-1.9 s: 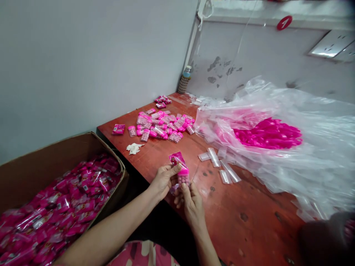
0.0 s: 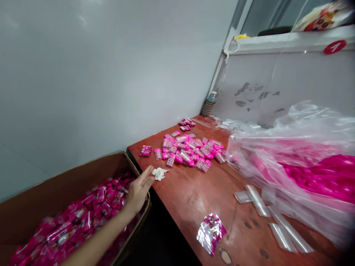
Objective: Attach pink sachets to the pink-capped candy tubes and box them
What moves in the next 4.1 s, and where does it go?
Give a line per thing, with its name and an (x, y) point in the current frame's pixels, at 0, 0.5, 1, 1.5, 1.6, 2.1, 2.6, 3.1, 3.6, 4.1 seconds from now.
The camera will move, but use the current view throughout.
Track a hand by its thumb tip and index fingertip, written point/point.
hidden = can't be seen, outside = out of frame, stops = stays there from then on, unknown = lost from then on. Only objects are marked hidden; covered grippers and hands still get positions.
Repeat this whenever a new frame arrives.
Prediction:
pile of pink-capped candy tubes: (190, 151) (194, 151) (189, 155) (195, 162) (197, 165) (206, 177) (202, 173) stops
left hand: (154, 177)/(153, 166) (175, 148)/(168, 137) (180, 135)/(178, 128) (200, 139)/(197, 136) (203, 141)/(200, 138) (205, 144)/(203, 139) (193, 142)/(190, 140) (215, 228)/(221, 216) (162, 187)/(163, 176) (186, 213)/(189, 201)

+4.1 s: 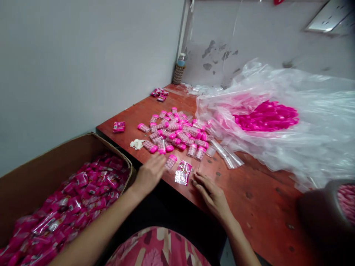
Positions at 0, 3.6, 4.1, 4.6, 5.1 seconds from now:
pink printed sachet: hidden (187, 191) (170, 173) (168, 165) (178, 164)
pink-capped candy tube: (201, 151) (201, 151) (201, 151) (193, 171) (185, 177)
left hand: (164, 166)/(166, 157) (187, 190)/(184, 195) (171, 168)/(170, 170) (167, 160)/(167, 160) (174, 159)/(176, 161)
right hand: (198, 186)/(193, 176) (213, 174)/(208, 173) (198, 151)/(207, 152) (198, 175)/(194, 180) (189, 182)/(185, 183)

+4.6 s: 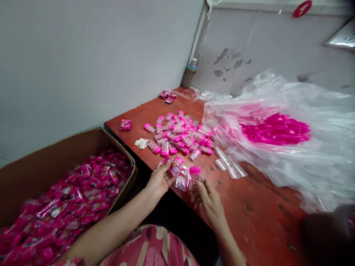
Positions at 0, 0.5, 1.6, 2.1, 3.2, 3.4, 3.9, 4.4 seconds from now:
pink printed sachet: (171, 167) (180, 168) (190, 171) (156, 163) hidden hidden hidden hidden
pink-capped candy tube: (195, 176) (188, 182) (194, 183) (165, 171) hidden hidden hidden hidden
pink printed sachet: hidden hidden hidden hidden (188, 178) (186, 178) (190, 177) (182, 171)
pink-capped candy tube: (177, 163) (177, 163) (177, 163) (177, 163) (208, 178) (208, 183) (203, 176) (197, 189)
left hand: (170, 162)/(169, 163) (177, 163)/(178, 164) (195, 181)/(193, 189) (162, 175)/(167, 176) (192, 180)/(193, 170) (186, 178)/(188, 172) (189, 176)/(189, 169) (183, 167)/(181, 171)
right hand: (200, 181)/(196, 185) (190, 187)/(186, 187) (194, 188)/(190, 191) (190, 188)/(191, 185) (209, 176)/(203, 173) (208, 181)/(205, 181) (197, 175)/(200, 176) (197, 189)/(194, 186)

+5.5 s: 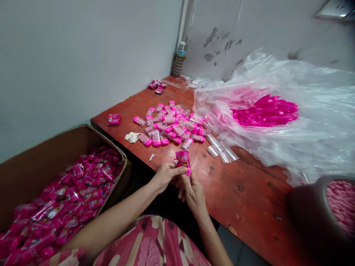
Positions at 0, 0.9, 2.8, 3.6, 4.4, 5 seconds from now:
pink printed sachet: hidden hidden (172, 167) (171, 158) (178, 156) (177, 155)
pink-capped candy tube: (187, 143) (187, 143) (186, 144) (183, 173) (183, 169) (181, 171)
left hand: (187, 168)/(186, 172) (189, 177)/(189, 182) (173, 163)/(172, 168) (168, 154)/(169, 155) (184, 162)/(184, 165) (183, 164)/(183, 167)
right hand: (183, 175)/(181, 179) (191, 177)/(191, 178) (187, 139)/(195, 143) (184, 174)/(184, 171) (182, 175)/(191, 165) (186, 178)/(190, 170)

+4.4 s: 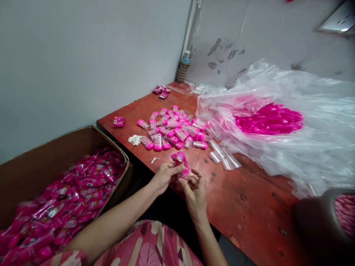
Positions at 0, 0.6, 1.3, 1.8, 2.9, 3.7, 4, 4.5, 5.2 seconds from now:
pink printed sachet: (178, 169) (178, 169) (178, 169) (182, 171) (170, 159) (177, 162) (181, 161) (186, 162) (145, 156)
pink-capped candy tube: (200, 145) (200, 145) (200, 145) (200, 145) (197, 146) (186, 178) (185, 176) (186, 178) (154, 160)
left hand: (185, 167)/(185, 170) (184, 169)/(185, 171) (172, 173)/(170, 160) (181, 171)/(185, 167) (171, 159)/(169, 163) (176, 159)/(176, 161) (179, 158)/(181, 163) (191, 172)/(190, 176) (154, 166)/(158, 165)
right hand: (183, 179)/(192, 170) (187, 183)/(192, 175) (192, 175)/(192, 173) (190, 172)/(194, 167) (194, 148)/(199, 148) (188, 181)/(192, 170) (188, 181)/(187, 177) (189, 179)/(188, 179) (186, 178)/(187, 175)

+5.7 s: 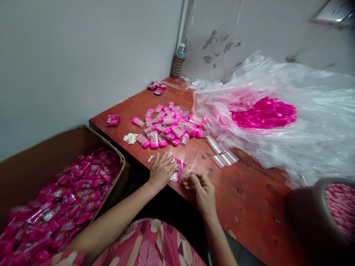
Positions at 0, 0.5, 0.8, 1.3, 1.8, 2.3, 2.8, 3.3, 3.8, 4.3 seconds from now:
pink printed sachet: (177, 169) (179, 169) (177, 170) (173, 167) (164, 164) (167, 160) (176, 157) (180, 158) (180, 161) (176, 159)
pink-capped candy tube: hidden hidden hidden hidden (191, 141) (180, 176) (181, 173) (182, 175) (180, 176) (177, 174)
left hand: (179, 170)/(181, 164) (181, 173)/(184, 169) (178, 168)/(182, 164) (175, 165)/(174, 172) (165, 159)/(165, 161) (166, 156)/(166, 157) (175, 158)/(176, 162) (183, 168)/(183, 173) (183, 171)/(183, 177) (179, 167)/(178, 175)
right hand: (193, 176)/(190, 176) (188, 167)/(190, 162) (184, 165)/(187, 160) (180, 158)/(180, 157) (190, 141)/(192, 142) (180, 179)/(179, 182) (179, 176)/(176, 180) (182, 176)/(177, 181) (181, 175)/(177, 181) (180, 176)/(175, 176)

